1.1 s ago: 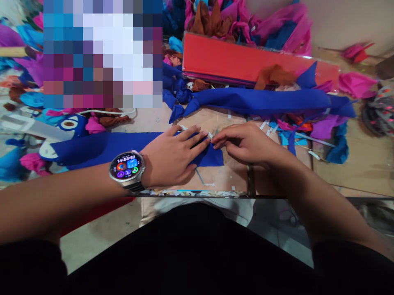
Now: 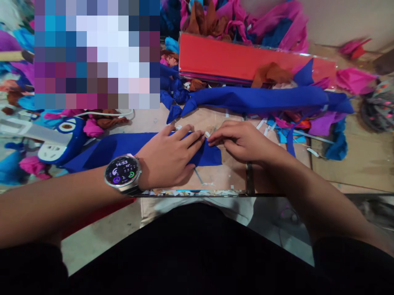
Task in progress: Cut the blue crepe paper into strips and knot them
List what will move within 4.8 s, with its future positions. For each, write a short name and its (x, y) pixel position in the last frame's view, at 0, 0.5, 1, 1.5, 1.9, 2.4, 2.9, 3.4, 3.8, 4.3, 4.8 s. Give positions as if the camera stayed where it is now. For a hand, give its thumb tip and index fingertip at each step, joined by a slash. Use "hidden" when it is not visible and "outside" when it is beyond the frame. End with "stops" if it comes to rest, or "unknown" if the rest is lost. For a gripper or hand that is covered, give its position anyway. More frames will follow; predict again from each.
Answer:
blue crepe paper strip: (128, 144) (128, 144) (128, 144) (128, 144) (128, 144) (128, 144) (128, 144) (117, 145) (112, 148) (103, 150) (105, 152)
right hand: (227, 141)/(208, 142) (227, 142)/(208, 145) (226, 143)/(209, 144) (227, 142)/(209, 144) (228, 144)/(215, 149) (228, 145)/(212, 147) (229, 144)/(212, 145) (214, 143)/(209, 137) (213, 147)/(207, 139) (212, 147)/(204, 131) (214, 140)/(207, 121)

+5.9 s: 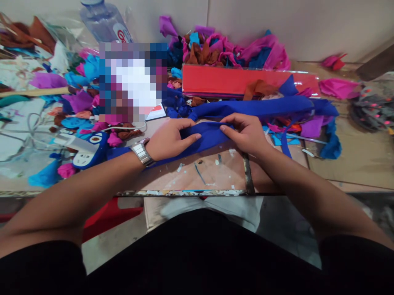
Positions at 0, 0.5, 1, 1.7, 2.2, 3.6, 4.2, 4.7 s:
blue crepe paper strip: (157, 161) (176, 178) (169, 181) (177, 176) (180, 170) (179, 163) (178, 164) (184, 154)
left hand: (200, 136)/(197, 136) (200, 165)/(212, 141) (202, 157)/(205, 148) (204, 137)/(197, 147) (200, 128)/(194, 137) (198, 125)/(193, 135) (198, 121)/(193, 132) (188, 89)/(185, 103)
right hand: (221, 127)/(219, 126) (222, 123)/(222, 121) (209, 146)/(207, 143) (210, 146)/(207, 130) (212, 138)/(212, 118) (203, 190)/(189, 181) (206, 193)/(188, 186) (197, 152)/(198, 146)

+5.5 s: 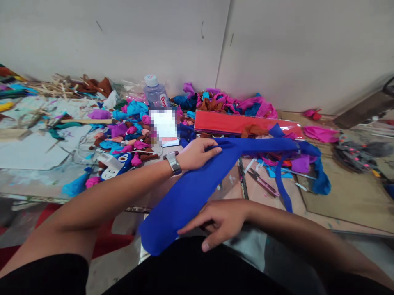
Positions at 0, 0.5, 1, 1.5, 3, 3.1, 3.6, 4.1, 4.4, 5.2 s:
blue crepe paper strip: (188, 190) (179, 201) (180, 198) (183, 195) (186, 193) (186, 193) (188, 194) (191, 194) stops
left hand: (223, 149)/(218, 155) (215, 172)/(208, 176) (209, 173)/(205, 176) (208, 170)/(203, 174) (209, 168)/(207, 171) stops
right hand: (206, 263)/(178, 234) (223, 162)/(217, 159) (210, 174)/(206, 167) (209, 176)/(207, 163) (212, 170)/(208, 168) stops

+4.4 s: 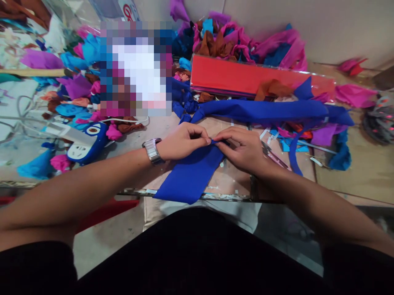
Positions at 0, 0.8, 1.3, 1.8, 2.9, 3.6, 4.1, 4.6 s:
blue crepe paper strip: (190, 174) (190, 176) (190, 174) (189, 175) (188, 176) (188, 178) (187, 180) (183, 181)

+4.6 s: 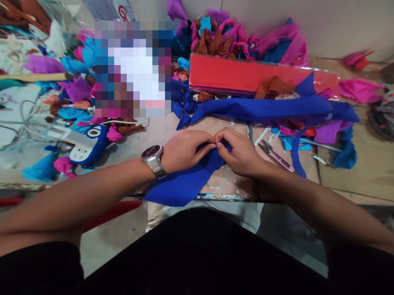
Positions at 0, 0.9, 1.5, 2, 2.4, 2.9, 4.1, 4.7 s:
blue crepe paper strip: (183, 181) (184, 178) (188, 178) (191, 176) (193, 176) (189, 176) (183, 180) (182, 181)
left hand: (215, 146)/(214, 146) (212, 145)/(211, 145) (214, 147)/(212, 149) (214, 146)/(209, 151) (213, 150)/(207, 154) (215, 146)/(209, 151) stops

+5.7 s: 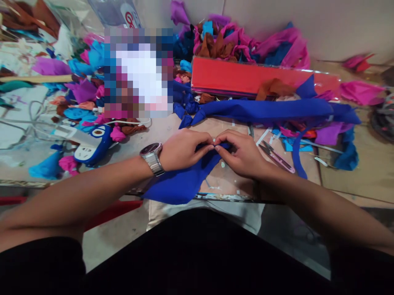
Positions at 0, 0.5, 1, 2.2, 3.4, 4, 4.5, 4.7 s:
blue crepe paper strip: (182, 180) (183, 179) (182, 175) (169, 176) stops
left hand: (214, 148)/(211, 149) (214, 149)/(212, 149) (212, 149)/(211, 151) (208, 155)/(207, 146) (209, 153)/(210, 155) (211, 148)/(206, 153) stops

